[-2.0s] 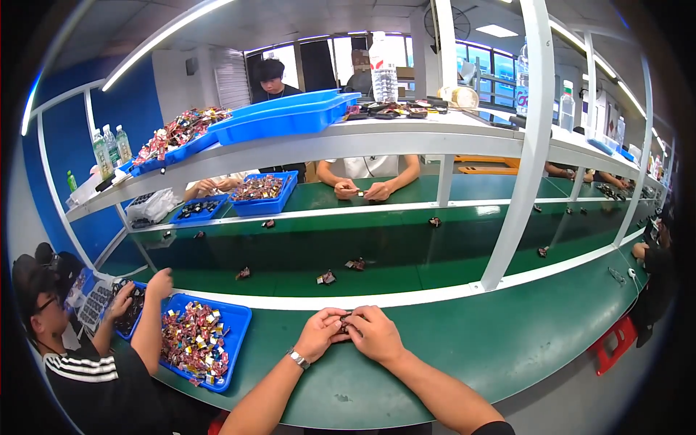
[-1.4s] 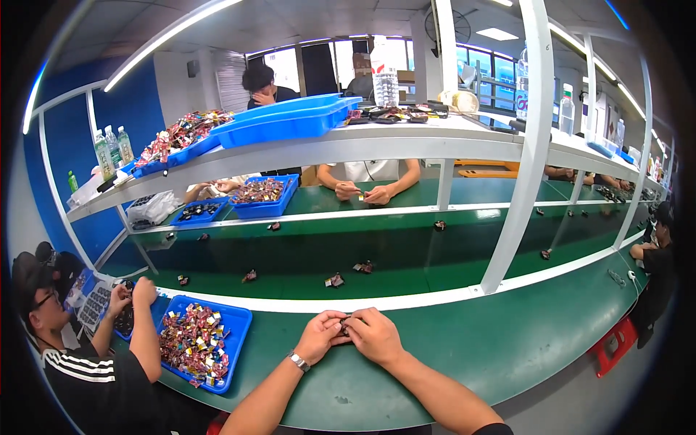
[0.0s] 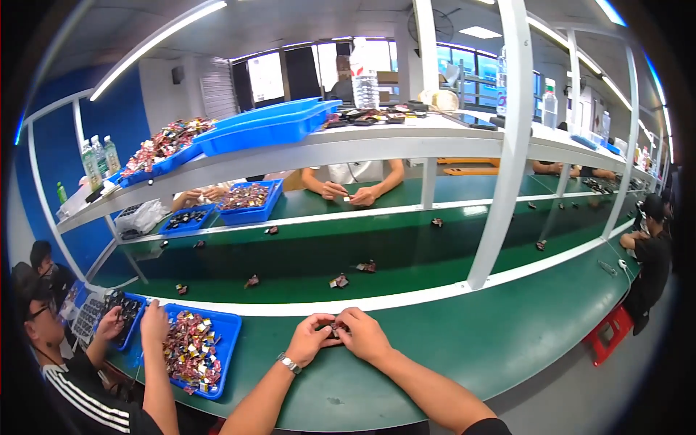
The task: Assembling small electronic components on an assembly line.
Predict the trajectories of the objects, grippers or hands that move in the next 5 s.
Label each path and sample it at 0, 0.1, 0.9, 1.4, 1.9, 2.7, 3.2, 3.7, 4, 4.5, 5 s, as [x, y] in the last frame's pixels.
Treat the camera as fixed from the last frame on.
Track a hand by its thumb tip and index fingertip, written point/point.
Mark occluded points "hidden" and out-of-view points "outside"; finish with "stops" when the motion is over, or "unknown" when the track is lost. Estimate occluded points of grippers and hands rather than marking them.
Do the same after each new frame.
black module with wired battery: [334, 330] [335, 326] [441, 294] stops
black module with wired battery: [367, 266] [367, 266] [383, 265] [395, 267] [347, 343] [342, 353] stops
black module with wired battery: [338, 282] [338, 282] [338, 282] [338, 282] [338, 282] [326, 323] [325, 326] [329, 327] stops
left hand: [330, 328]/[334, 318] [328, 328]/[331, 317] [335, 328]/[340, 321] [333, 324]/[338, 319] [327, 322]/[331, 317] [320, 312]/[333, 312] [325, 321]/[331, 313] [329, 323]/[334, 315] stops
right hand: [340, 329]/[340, 322] [345, 325]/[346, 318] [381, 272]/[390, 255] [392, 275]/[396, 259] [353, 350]/[347, 327] [349, 326]/[342, 299] [343, 335]/[332, 321] [340, 333]/[337, 325] stops

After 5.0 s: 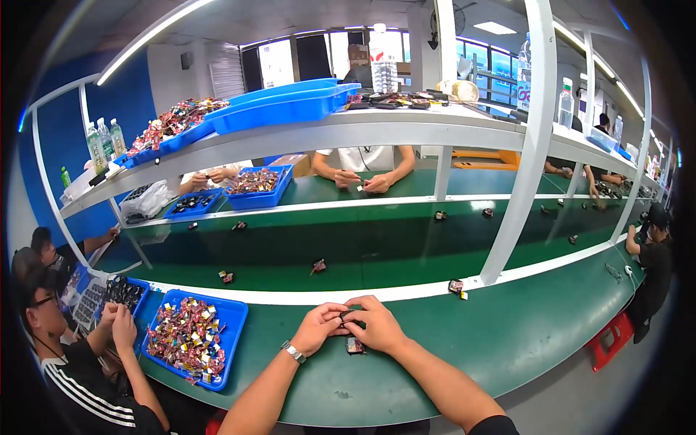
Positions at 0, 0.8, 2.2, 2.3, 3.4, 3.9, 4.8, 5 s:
black module with wired battery: [345, 319] [344, 317] [337, 320] [338, 319] [379, 274] [400, 272] stops
black module with wired battery: [319, 266] [319, 266] [319, 266] [319, 266] [319, 266] [345, 268] [291, 340] [293, 336]
right hand: [348, 325]/[347, 319] [348, 323]/[346, 316] [349, 323]/[346, 316] [349, 323]/[346, 315] [390, 274]/[390, 262] [372, 268]/[380, 258] [359, 322]/[347, 303] [356, 325]/[346, 313]

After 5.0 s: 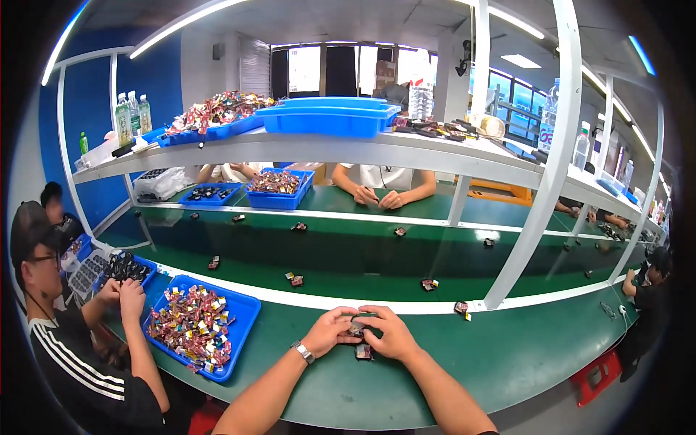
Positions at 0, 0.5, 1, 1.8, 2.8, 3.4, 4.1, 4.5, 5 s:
black module with wired battery: [356, 326] [368, 323] [375, 325] [375, 323] [387, 320] [393, 318] [381, 317] [381, 320] [378, 322]

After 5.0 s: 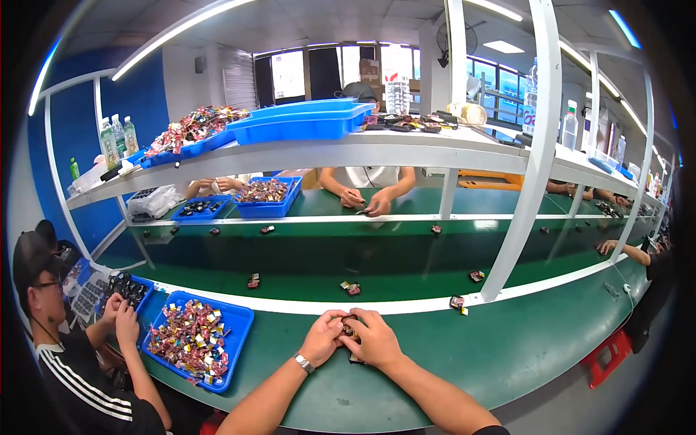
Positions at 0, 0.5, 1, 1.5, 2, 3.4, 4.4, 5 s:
black module with wired battery: [348, 328] [381, 285] [467, 282] stops
black module with wired battery: [351, 288] [351, 288] [358, 290] [345, 332] [350, 328] [354, 330] stops
left hand: [343, 324]/[346, 315] [335, 313]/[339, 304] [326, 311]/[330, 308] [346, 329]/[355, 319] [344, 325]/[351, 316] [346, 331]/[353, 321] [344, 329]/[347, 321] [343, 327]/[347, 318]
right hand: [348, 332]/[348, 322] [388, 287]/[394, 275] [363, 297]/[371, 282] [364, 336]/[357, 316] [358, 331]/[354, 324] [357, 336]/[355, 332] [354, 337]/[350, 330] [352, 336]/[348, 326]

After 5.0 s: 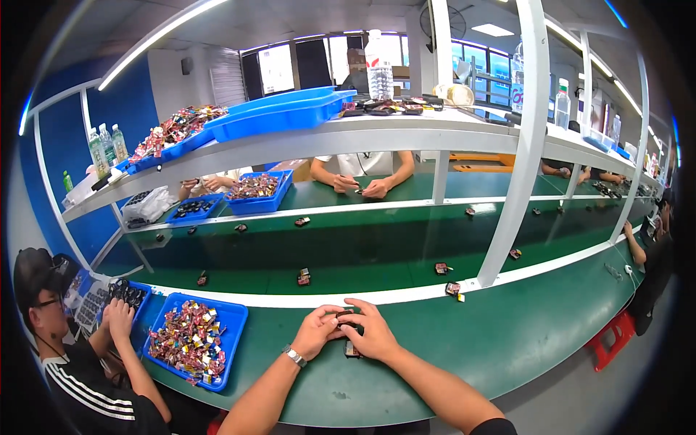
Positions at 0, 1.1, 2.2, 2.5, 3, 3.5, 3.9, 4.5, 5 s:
black module with wired battery: [344, 319] [334, 323] [362, 281] [388, 278] [450, 271] stops
black module with wired battery: [303, 277] [303, 277] [303, 277] [303, 277] [310, 317] [324, 328] stops
left hand: [337, 320]/[341, 311] [339, 319]/[343, 311] [329, 312]/[329, 298] [329, 310]/[330, 302] [318, 300]/[332, 304] [338, 317]/[345, 306] [339, 317]/[343, 308] [340, 319]/[347, 308] [343, 326]/[349, 310]
right hand: [346, 328]/[341, 319] [346, 322]/[346, 316] [374, 283]/[375, 275] [355, 280]/[366, 265] [351, 314]/[352, 293] [347, 324]/[343, 314] [352, 322]/[347, 315] stops

